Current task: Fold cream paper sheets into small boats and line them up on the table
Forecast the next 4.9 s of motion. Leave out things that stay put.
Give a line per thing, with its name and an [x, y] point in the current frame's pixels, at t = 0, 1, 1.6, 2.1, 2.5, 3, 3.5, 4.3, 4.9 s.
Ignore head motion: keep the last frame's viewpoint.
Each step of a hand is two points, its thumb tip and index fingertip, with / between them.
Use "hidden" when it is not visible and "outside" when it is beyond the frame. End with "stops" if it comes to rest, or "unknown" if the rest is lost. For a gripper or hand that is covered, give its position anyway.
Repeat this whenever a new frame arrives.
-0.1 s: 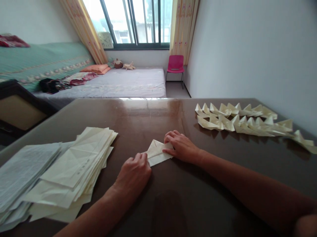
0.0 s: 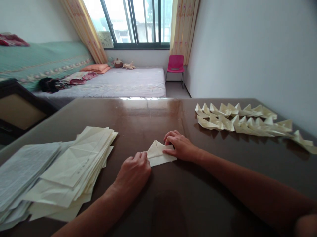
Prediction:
folded cream paper sheet: [158, 153] [160, 149] stops
left hand: [142, 164]/[146, 163] [149, 156]/[153, 153] [148, 157]/[148, 160] [147, 148]/[147, 150] [147, 149]/[147, 150] [147, 149]/[147, 149] [149, 154]/[158, 144] [149, 161]/[157, 152] [148, 155]/[151, 150]
right hand: [164, 152]/[167, 147] [164, 147]/[160, 141] [170, 153]/[169, 152] [171, 145]/[170, 143] [176, 151]/[170, 143] [168, 147]/[167, 146] [169, 147]/[168, 147] [177, 160]/[171, 155] [171, 154]/[171, 148]

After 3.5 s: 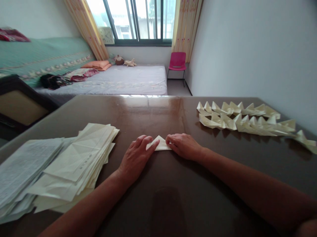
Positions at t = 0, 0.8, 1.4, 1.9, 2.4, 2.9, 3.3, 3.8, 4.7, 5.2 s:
folded cream paper sheet: [160, 144] [161, 144] [160, 145] [160, 146] [157, 147] [159, 146] [158, 145] [159, 147] [154, 151] [153, 151]
left hand: [150, 151]/[159, 142] [150, 157]/[158, 149] [149, 152]/[153, 147] [157, 154]/[158, 153] [157, 160]/[160, 156] [158, 156]/[163, 151] [157, 152]/[162, 144] [154, 149]/[161, 139] [159, 152]/[153, 145] [157, 149]/[154, 147]
right hand: [170, 144]/[169, 145] [177, 157]/[172, 153] [172, 152]/[172, 146] [170, 146]/[170, 146] [164, 151]/[165, 143] [167, 146]/[167, 148] [169, 149]/[166, 149] [166, 144]/[166, 143] [164, 148]/[164, 144] [164, 146]/[160, 142]

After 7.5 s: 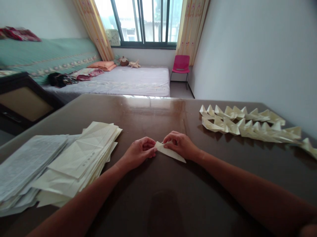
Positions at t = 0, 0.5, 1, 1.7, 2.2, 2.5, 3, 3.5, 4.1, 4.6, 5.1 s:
folded cream paper sheet: [168, 152] [171, 155] [172, 156] [174, 159] [173, 159] [173, 160] [174, 159] [174, 159] [165, 150] [165, 150] [161, 147]
left hand: [159, 149]/[156, 147] [159, 150]/[157, 149] [162, 154]/[159, 147] [162, 154]/[158, 153] [162, 151]/[158, 151] [161, 150]/[156, 149] [162, 152]/[159, 150] [160, 151]/[157, 156] [158, 147]/[152, 155] [163, 152]/[161, 145] [160, 151]/[161, 142]
right hand: [165, 146]/[165, 144] [166, 146]/[161, 145] [166, 147]/[163, 147] [162, 149]/[166, 150] [165, 148]/[164, 147] [163, 153]/[163, 150] [163, 151]/[163, 150] [162, 151]/[162, 153] [164, 155]/[158, 142] [164, 158]/[159, 143] [166, 148]/[161, 144]

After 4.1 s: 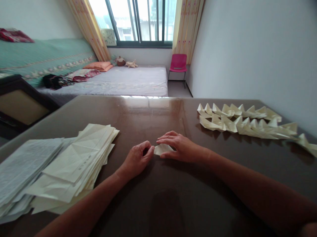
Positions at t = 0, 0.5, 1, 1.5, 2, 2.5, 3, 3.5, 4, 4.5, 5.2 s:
folded cream paper sheet: [162, 150] [163, 151] [158, 147] [159, 153] [159, 151] [161, 151] [159, 151] [159, 154] [160, 154] [165, 176] [166, 180]
left hand: [155, 147]/[149, 156] [161, 152]/[158, 146] [157, 152]/[159, 142] [152, 149]/[156, 137] [150, 150]/[153, 147] [153, 155]/[156, 156] [155, 158]/[156, 157] [156, 155]/[157, 154] [156, 153]/[158, 153] [161, 177]/[166, 174] [162, 187]/[161, 185]
right hand: [161, 156]/[156, 142] [162, 158]/[157, 143] [164, 149]/[159, 145] [164, 148]/[157, 137] [166, 149]/[162, 144] [171, 149]/[166, 151] [162, 150]/[158, 147] [162, 152]/[152, 146] [159, 151]/[152, 143] [165, 171]/[158, 159] [170, 180]/[162, 163]

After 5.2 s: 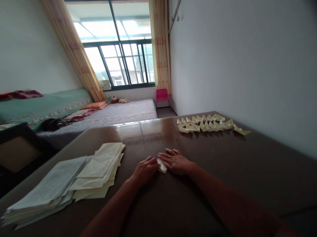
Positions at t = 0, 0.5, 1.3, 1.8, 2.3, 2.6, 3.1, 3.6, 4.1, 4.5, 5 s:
folded cream paper sheet: [161, 165] [163, 165] [163, 165] [162, 165] [162, 165] [162, 166] [162, 172] [159, 170] [160, 159] [162, 162] [162, 161]
left hand: [159, 168]/[159, 170] [159, 167]/[160, 168] [157, 162]/[159, 158] [158, 165]/[164, 163] [153, 172]/[158, 171] [156, 167]/[156, 170] [159, 167]/[159, 156] [158, 166]/[154, 167] [155, 162]/[154, 153] [158, 168]/[160, 169] [157, 161]/[159, 159]
right hand: [164, 164]/[158, 157] [168, 170]/[164, 161] [164, 159]/[165, 158] [165, 164]/[162, 163] [170, 165]/[167, 165] [164, 162]/[165, 161] [165, 165]/[159, 159] [162, 158]/[161, 158] [164, 162]/[163, 160] [168, 167]/[165, 167] [166, 161]/[165, 159]

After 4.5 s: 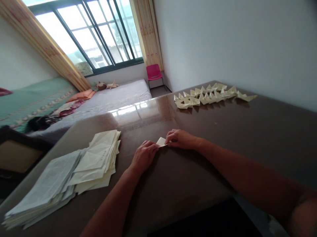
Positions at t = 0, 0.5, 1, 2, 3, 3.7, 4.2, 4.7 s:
folded cream paper sheet: [161, 142] [161, 142] [162, 142] [161, 143] [159, 141] [158, 145] [160, 149] [159, 150]
left hand: [158, 149]/[161, 150] [157, 142]/[158, 139] [157, 144]/[159, 136] [152, 153]/[157, 150] [155, 145]/[155, 141] [155, 143]/[160, 138] [158, 148]/[163, 140] [159, 148]/[162, 139]
right hand: [169, 146]/[166, 146] [166, 141]/[165, 139] [165, 140]/[164, 137] [173, 152]/[170, 153] [162, 139]/[163, 143] [158, 148]/[155, 143] [160, 151]/[157, 146] [159, 153]/[157, 145]

